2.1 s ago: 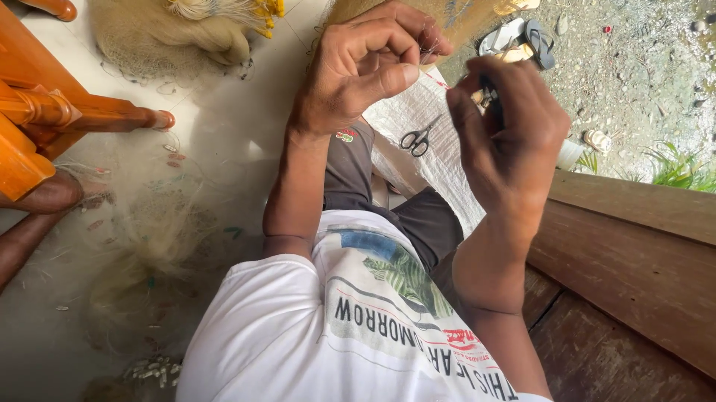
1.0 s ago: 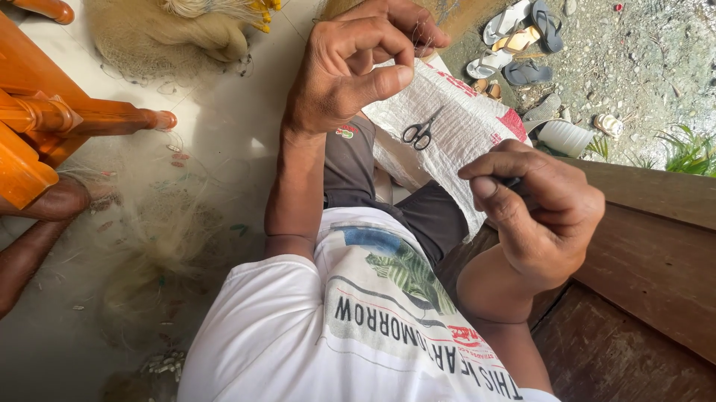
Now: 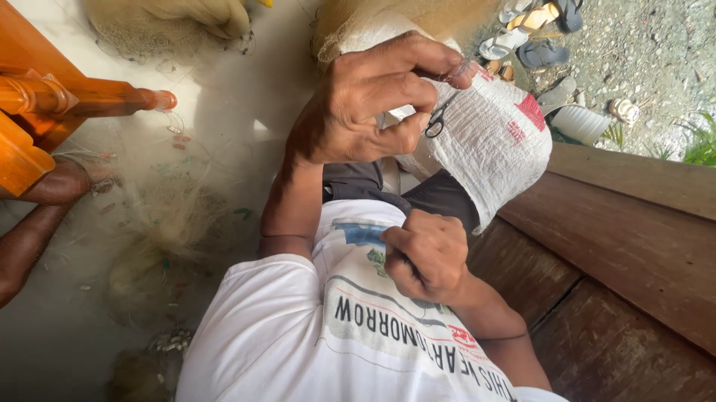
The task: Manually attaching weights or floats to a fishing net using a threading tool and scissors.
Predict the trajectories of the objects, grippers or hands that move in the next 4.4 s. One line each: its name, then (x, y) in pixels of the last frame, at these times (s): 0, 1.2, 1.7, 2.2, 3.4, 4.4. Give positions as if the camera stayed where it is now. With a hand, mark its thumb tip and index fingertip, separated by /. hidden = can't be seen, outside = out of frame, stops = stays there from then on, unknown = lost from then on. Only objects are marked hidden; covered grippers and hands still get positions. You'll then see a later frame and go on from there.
small black-handled scissors: (437, 119) (437, 119) (437, 119) (425, 132) (426, 114) (394, 95)
thin dark netting needle: hidden (392, 140) (389, 128) (383, 171) (364, 176) (355, 193)
fine tan fishing net: (431, 17) outside outside outside outside outside
left hand: (430, 110)/(425, 111) (369, 56)/(382, 40) (396, 107)/(393, 104) (394, 146)/(394, 144) (374, 145)/(372, 145) (378, 164)/(364, 165)
right hand: (394, 243)/(384, 238) (395, 140)/(388, 114) (407, 134)/(417, 111) (419, 139)/(436, 135) (416, 127)/(430, 116) (410, 124)/(382, 67)

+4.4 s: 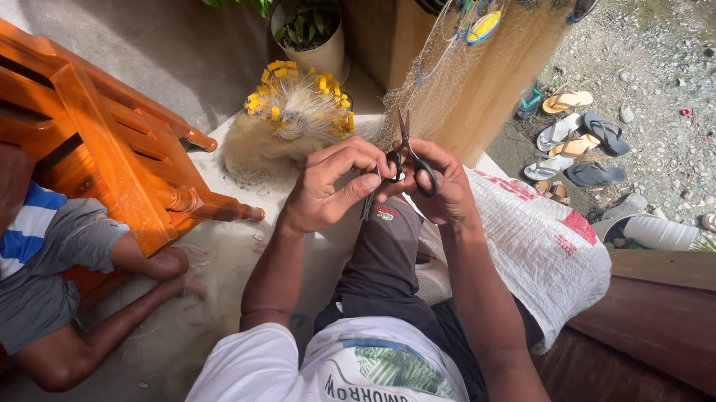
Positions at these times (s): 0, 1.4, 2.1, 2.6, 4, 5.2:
small black-handled scissors: (409, 160) (398, 157) (431, 220) (511, 247) (498, 293) (484, 299)
thin dark netting needle: (369, 201) (362, 204) (370, 224) (373, 231) (349, 237) (366, 253)
white woven sack with red print: (526, 240) (526, 240) (526, 240) (526, 240) (480, 261) (470, 268)
fine tan fishing net: (475, 78) (465, 77) (468, 127) stops
left hand: (382, 176)/(376, 184) (376, 179)/(371, 186) (350, 182)/(347, 193) (380, 207)/(378, 214) (365, 243)/(358, 245) (372, 256)/(357, 268)
right hand: (421, 177)/(400, 144) (417, 173)/(403, 141) (445, 238)/(442, 215) (519, 250)/(526, 239) (480, 256)/(484, 253) (479, 261)/(489, 259)

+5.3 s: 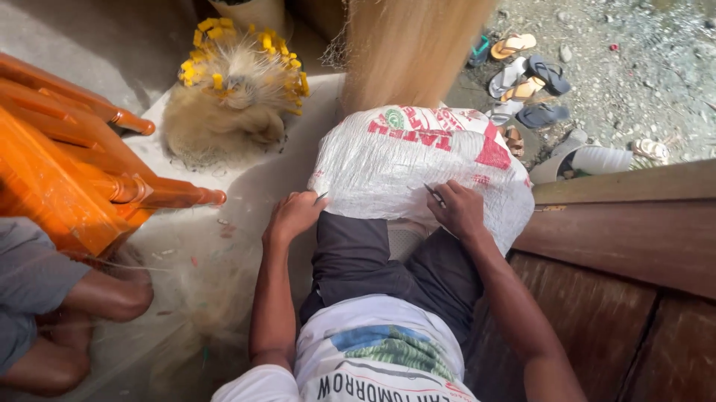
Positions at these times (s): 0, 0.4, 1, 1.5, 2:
small black-handled scissors: (434, 195) (426, 166) stops
thin dark netting needle: (320, 198) (332, 177) (361, 129) (401, 11) (432, 85)
white woven sack with red print: (416, 168) (438, 126) stops
fine tan fishing net: (408, 54) (408, 54) (408, 54) (408, 54) (393, 15)
left hand: (326, 200)/(314, 216) (335, 186)/(320, 209) (366, 125)/(377, 93) (337, 62)/(351, 61) (387, 18)/(425, 50)
right hand: (428, 196)/(436, 194) (432, 192)/(437, 188) (358, 153)/(363, 127) outside (422, 67)/(424, 59)

